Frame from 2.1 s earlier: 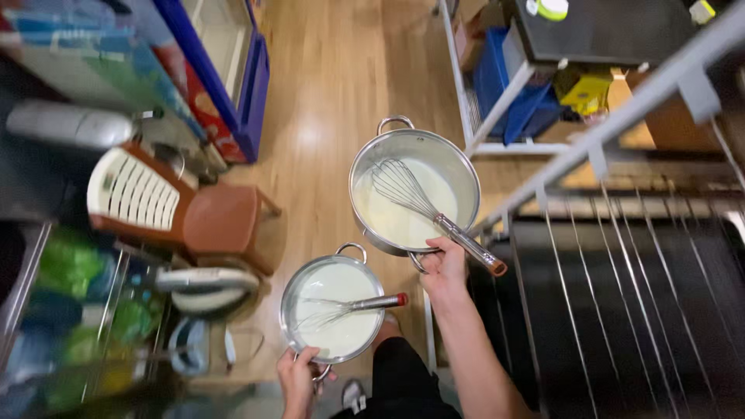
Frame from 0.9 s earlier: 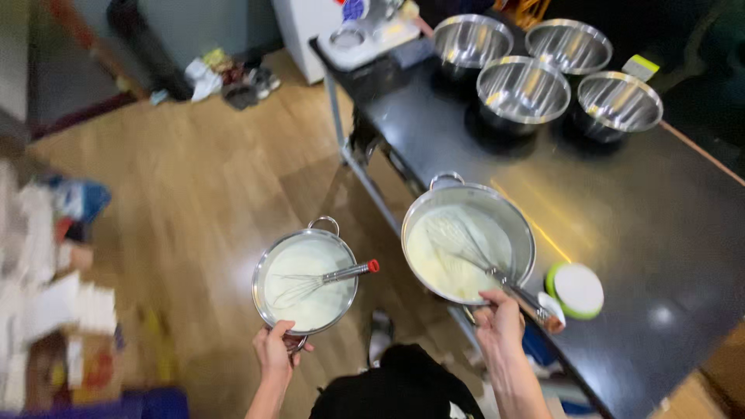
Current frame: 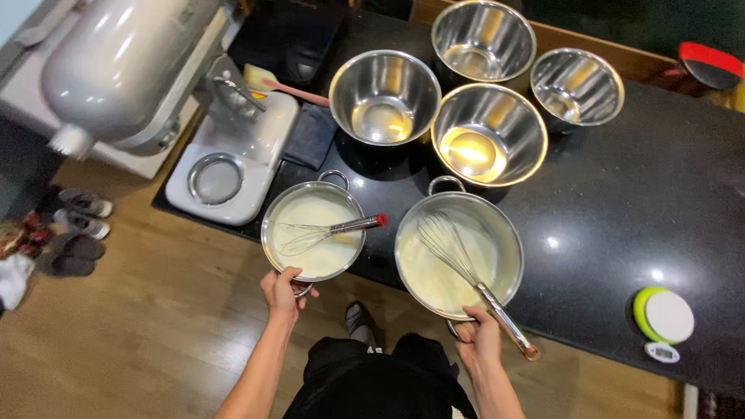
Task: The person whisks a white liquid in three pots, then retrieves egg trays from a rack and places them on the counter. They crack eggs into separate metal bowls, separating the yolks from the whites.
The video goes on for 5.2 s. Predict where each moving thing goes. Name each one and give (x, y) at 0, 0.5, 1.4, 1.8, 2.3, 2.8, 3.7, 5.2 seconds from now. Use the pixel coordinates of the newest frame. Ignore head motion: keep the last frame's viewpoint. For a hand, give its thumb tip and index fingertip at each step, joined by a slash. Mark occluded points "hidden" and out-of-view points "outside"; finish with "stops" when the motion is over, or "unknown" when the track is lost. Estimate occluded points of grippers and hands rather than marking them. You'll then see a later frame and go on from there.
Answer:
large steel pot: (459, 256) (438, 207) (468, 145) stops
small steel pot: (312, 232) (320, 182) hidden hidden hidden hidden hidden hidden
large whisk with copper-tipped handle: (475, 283) (455, 230) hidden hidden hidden hidden hidden hidden
small whisk with red-tipped handle: (329, 230) (338, 179) hidden hidden hidden hidden hidden hidden
left hand: (297, 267)/(300, 266) (297, 225)/(298, 227) outside outside outside outside outside outside
right hand: (467, 308)/(475, 313) (436, 265)/(442, 267) outside outside outside outside unknown

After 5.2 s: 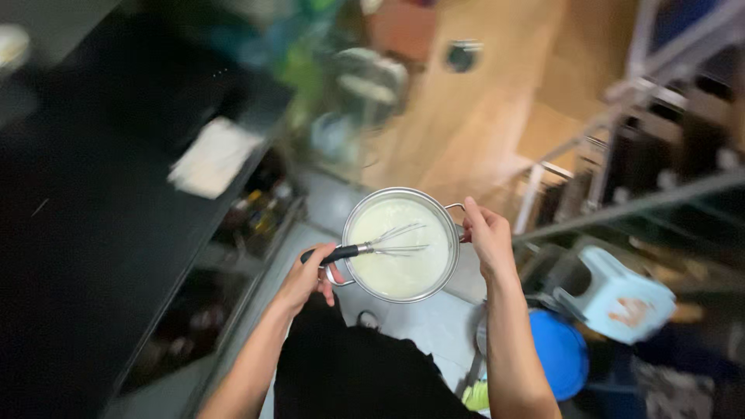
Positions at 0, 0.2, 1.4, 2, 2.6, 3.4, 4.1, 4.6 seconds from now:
medium steel pot: (399, 244) (468, 228) outside outside outside outside outside outside
black-handled whisk: (367, 248) (439, 225) outside outside outside outside outside outside
left hand: (329, 244)/(341, 255) (403, 216)/(405, 233) outside outside outside outside outside outside
right hand: (470, 201)/(461, 218) (541, 195)/(528, 214) outside outside outside outside outside outside

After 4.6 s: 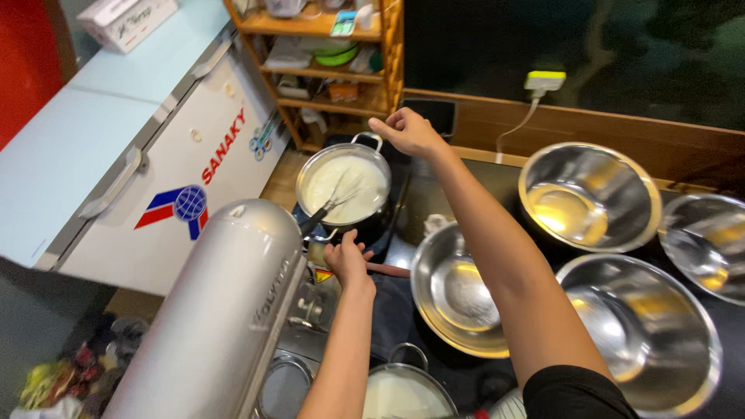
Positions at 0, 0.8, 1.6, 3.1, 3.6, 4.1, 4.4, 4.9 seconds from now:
left hand: (352, 233)/(340, 236) outside unknown
right hand: (365, 119)/(387, 121) outside unknown

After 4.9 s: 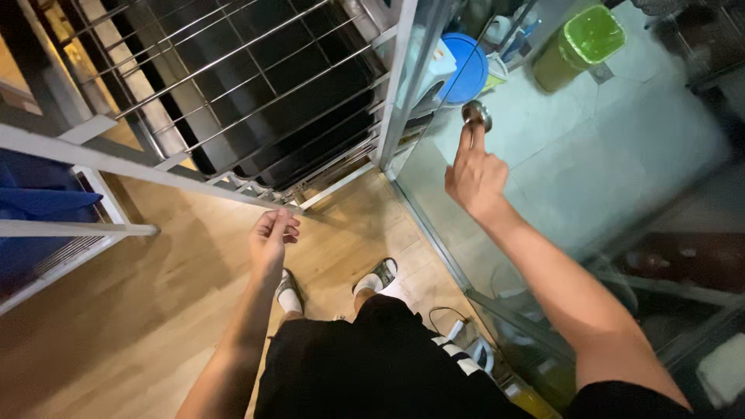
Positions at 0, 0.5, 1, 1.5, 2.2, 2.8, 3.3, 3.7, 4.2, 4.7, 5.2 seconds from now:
sliding glass door: (541, 157) (447, 190) (340, 176) hidden hidden hidden hidden hidden hidden hidden hidden
black tray with scattered eggs: hidden hidden hidden (220, 143) (220, 143) (271, 146) (260, 145) (225, 153) (203, 169) (209, 164) (209, 164)
black tray full of eggs: hidden hidden hidden hidden hidden hidden hidden (223, 153) (223, 153) (223, 153) (267, 147)
brown egg: hidden hidden hidden hidden hidden hidden hidden (260, 163) (218, 165) (222, 170) (222, 170)
left hand: (281, 211)/(289, 217) (185, 259)/(197, 262) (96, 272)/(110, 277) (196, 190)/(201, 192) (250, 143)/(249, 134) (269, 115)/(279, 119) (241, 122)/(252, 120) (186, 161)/(197, 154) (171, 187)/(176, 182) (180, 168)/(172, 163) (276, 120)/(278, 115)
right hand: (452, 173)/(473, 123) (429, 153)/(460, 98) (402, 109)/(430, 82) (267, 250)/(277, 244) (277, 179)/(279, 182) (327, 178)/(330, 173) (308, 181)/(320, 181) (267, 194)/(271, 187) (230, 175)/(235, 171) (234, 177)/(240, 177) (320, 168)/(326, 168)

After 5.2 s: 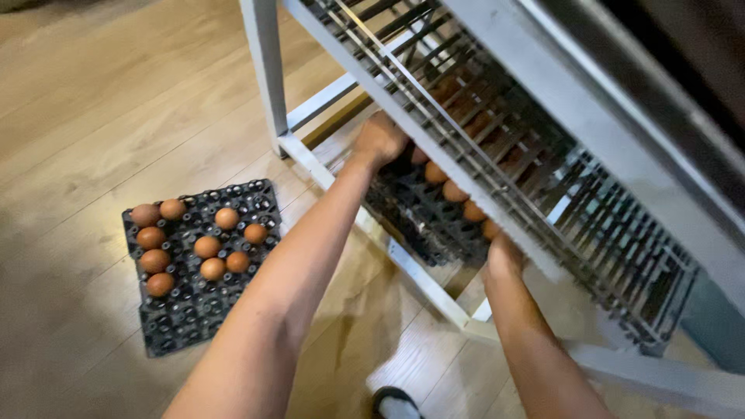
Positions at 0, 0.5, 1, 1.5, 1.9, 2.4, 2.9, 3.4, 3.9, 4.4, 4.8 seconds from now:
black tray full of eggs: (466, 169) (471, 149) (463, 143) (456, 139) (348, 186) hidden hidden hidden hidden hidden hidden
black tray with two rows of eggs: hidden hidden hidden hidden (360, 218) outside hidden hidden hidden hidden hidden
left hand: (421, 113)/(406, 107) (417, 108)/(403, 104) (431, 96)/(429, 110) (415, 69)/(419, 79) (256, 175)/(270, 181) unknown
right hand: (510, 207)/(511, 207) (501, 199)/(498, 196) (506, 188)/(488, 183) (510, 152)/(490, 145) (438, 232)/(423, 230) (349, 147)/(349, 116) unknown

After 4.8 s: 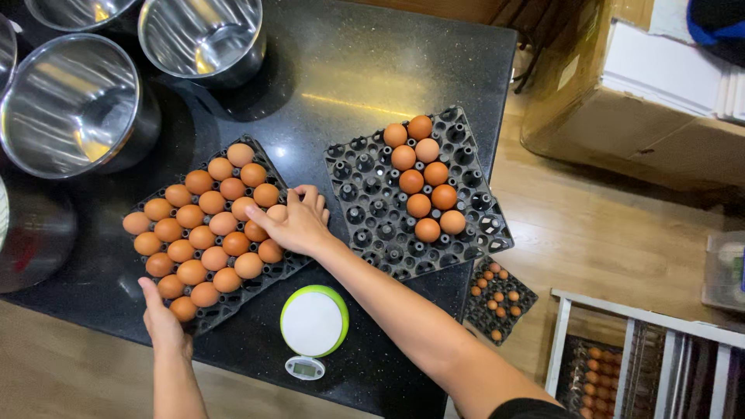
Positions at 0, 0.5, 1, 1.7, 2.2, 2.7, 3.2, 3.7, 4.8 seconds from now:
black tray with scattered eggs: (497, 299) (497, 299) (497, 299) (501, 316) (577, 334) (508, 330) (445, 288) (386, 219) (384, 225)
black tray full of eggs: (215, 235) (195, 222) stops
brown egg: (510, 323) (510, 323) (510, 323) (509, 329) (596, 360) (551, 348) (476, 294) (414, 219) (415, 226)
left hand: (141, 283)/(170, 275) (442, 323)/(432, 306) (511, 317)/(497, 310) (495, 286)/(475, 283) (549, 322)/(511, 301) (473, 373)/(431, 335) (394, 311)/(377, 291) (343, 239)/(312, 241) (393, 239)/(366, 226)
right hand: (248, 213)/(293, 195) (481, 298)/(480, 298) (539, 335)/(537, 339) (538, 323)/(534, 329) (670, 346)/(651, 333) (611, 299)/(580, 285) (523, 245)/(493, 258) (450, 192)/(449, 181) (435, 237)/(426, 208)

